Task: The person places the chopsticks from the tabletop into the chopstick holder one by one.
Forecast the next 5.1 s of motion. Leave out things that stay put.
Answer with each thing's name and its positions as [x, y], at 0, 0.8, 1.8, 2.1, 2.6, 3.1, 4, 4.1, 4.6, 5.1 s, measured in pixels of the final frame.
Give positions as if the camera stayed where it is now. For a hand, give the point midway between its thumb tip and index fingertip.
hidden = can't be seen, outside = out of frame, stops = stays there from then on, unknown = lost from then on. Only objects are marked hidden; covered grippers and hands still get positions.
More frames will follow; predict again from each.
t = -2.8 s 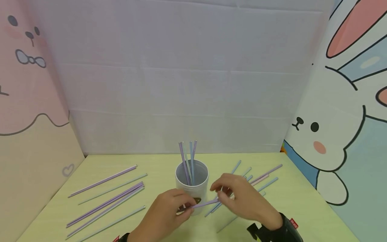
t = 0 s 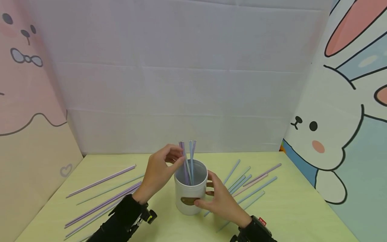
pale green chopstick: [244, 208] [244, 208] [240, 213] [241, 215] [228, 219] [197, 223] [182, 213] [183, 207] [175, 156] [185, 134]
left hand: [183, 156] [179, 195] [203, 237] [204, 237] [199, 226] [196, 224] [186, 211] [185, 206] [180, 151] [184, 128]
right hand: [198, 185] [227, 182] [255, 201] [257, 203] [247, 210] [220, 218] unknown

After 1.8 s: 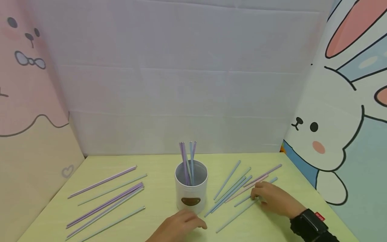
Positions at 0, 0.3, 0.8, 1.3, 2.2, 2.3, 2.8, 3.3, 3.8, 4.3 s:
pale green chopstick: [241, 213] [241, 215] [228, 219] [197, 222] [183, 212] [184, 206] [177, 156] [185, 135] [188, 153] [188, 161]
left hand: [204, 237] [205, 237] [199, 227] [197, 224] [187, 212] [185, 207] [181, 152] [184, 129] [187, 146] [188, 156]
right hand: [256, 201] [258, 204] [248, 211] [220, 218] unknown

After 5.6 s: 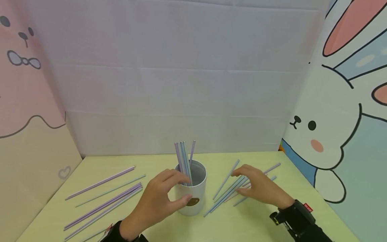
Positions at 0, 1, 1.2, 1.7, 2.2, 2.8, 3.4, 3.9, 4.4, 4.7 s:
light blue chopstick: [242, 200] [256, 191] [256, 194] [250, 201] [221, 211] [189, 210] [186, 215] [184, 198] [180, 167] [182, 139]
left hand: [189, 190] [213, 233] [212, 234] [204, 222] [198, 213] [191, 212] [190, 215] [181, 200] [176, 171] [179, 144]
right hand: [233, 183] [263, 188] [264, 190] [261, 196] [239, 205] [207, 210] [202, 213] [210, 174] [210, 169] [196, 180]

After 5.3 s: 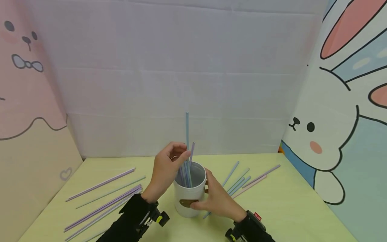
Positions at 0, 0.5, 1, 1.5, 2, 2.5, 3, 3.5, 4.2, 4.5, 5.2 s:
light blue chopstick: [187, 147] [187, 156] [188, 168] stops
pink chopstick: [246, 189] [246, 189] [246, 189] [246, 189] [241, 189] [243, 192] [238, 203] [206, 211] [174, 208] [172, 208] [172, 181]
left hand: [187, 151] [186, 160] [183, 161] [185, 186] [203, 220] [206, 225] [203, 220] [195, 211] [190, 209] [189, 208] [180, 182]
right hand: [194, 185] [194, 185] [194, 185] [228, 179] [254, 183] [256, 186] [256, 193] [230, 206] [201, 207] [199, 203] [198, 183]

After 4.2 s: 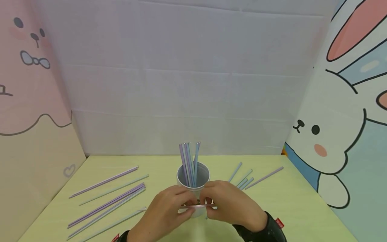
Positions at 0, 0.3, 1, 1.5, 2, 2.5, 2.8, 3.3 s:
pink chopstick: [184, 207] [182, 207] [183, 181] [180, 140] [191, 145] [191, 155] [198, 168] [198, 168]
left hand: [195, 209] [193, 208] [185, 181] [181, 139] [190, 143] [190, 151] [188, 152] [193, 175]
right hand: [205, 207] [204, 203] [202, 183] [196, 183] [195, 183] [195, 182] [195, 183] [200, 181]

